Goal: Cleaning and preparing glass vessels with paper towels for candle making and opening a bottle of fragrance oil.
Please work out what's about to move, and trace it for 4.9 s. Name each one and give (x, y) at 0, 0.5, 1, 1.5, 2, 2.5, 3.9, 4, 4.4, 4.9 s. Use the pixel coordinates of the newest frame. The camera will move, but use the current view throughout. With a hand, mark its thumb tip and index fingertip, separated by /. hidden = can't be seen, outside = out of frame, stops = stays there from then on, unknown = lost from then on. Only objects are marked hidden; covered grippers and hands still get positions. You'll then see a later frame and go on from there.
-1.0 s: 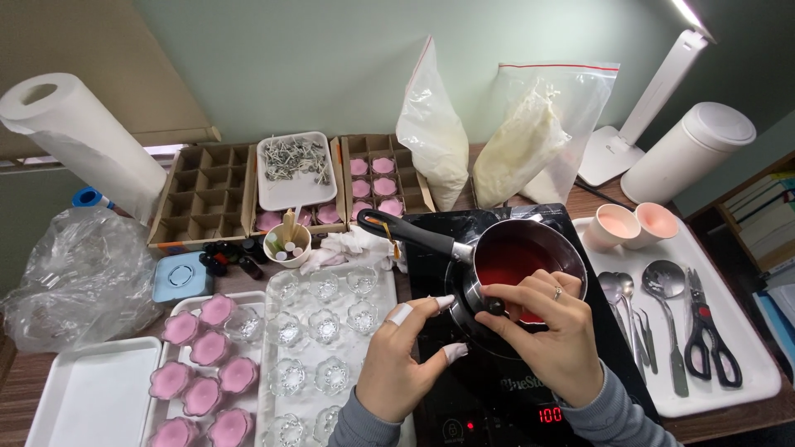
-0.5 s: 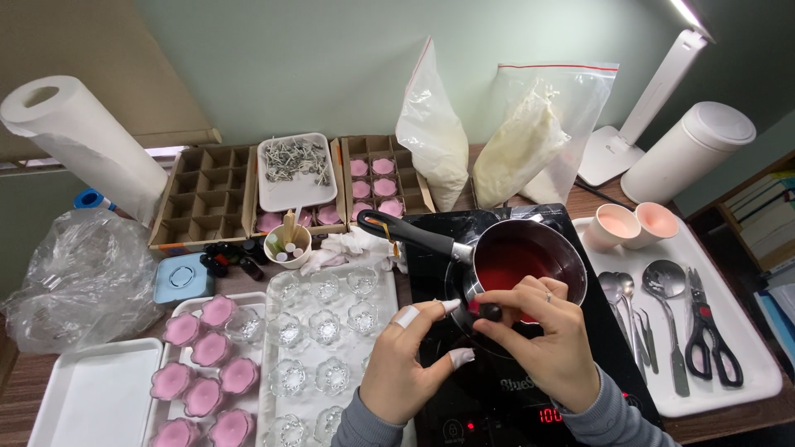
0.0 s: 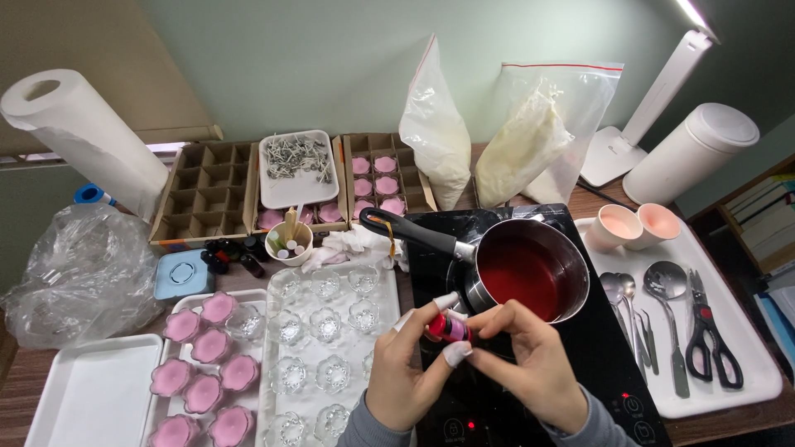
small red bottle with black cap: (451, 329) (473, 361) (477, 359) (480, 343) (467, 348) (468, 348) (473, 360) (469, 361) (518, 294) (489, 333)
left hand: (467, 348)/(449, 296) (481, 379)/(463, 333) (473, 375)/(447, 332) (467, 376)/(440, 319) (469, 372)/(461, 318) (464, 366)/(459, 329) (399, 335)/(420, 325) (400, 337)/(420, 327) (402, 334)/(427, 329) (415, 339)/(429, 332)
right hand: (476, 352)/(488, 334) (463, 399)/(458, 367) (477, 376)/(474, 342) (503, 350)/(473, 323) (471, 370)/(462, 332) (499, 341)/(495, 330) (478, 372)/(470, 349) (469, 383)/(463, 363) (523, 312)/(519, 288) (487, 346)/(473, 322)

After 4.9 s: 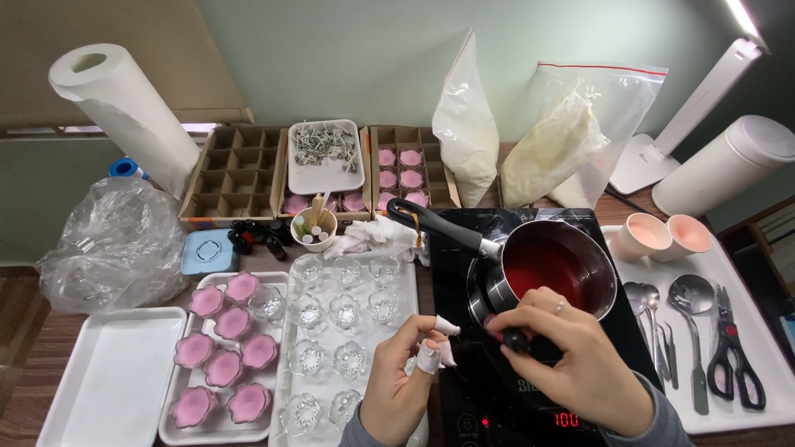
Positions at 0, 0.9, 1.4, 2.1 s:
small red bottle with black cap: (513, 338) (511, 328) (533, 313) (482, 345)
left hand: (439, 339)/(452, 332) (442, 339)/(452, 332) (442, 339)/(452, 334) (467, 352)/(471, 326)
right hand: (511, 351)/(498, 325) (511, 341)/(512, 319) (531, 332)/(554, 312) (493, 367)/(490, 341)

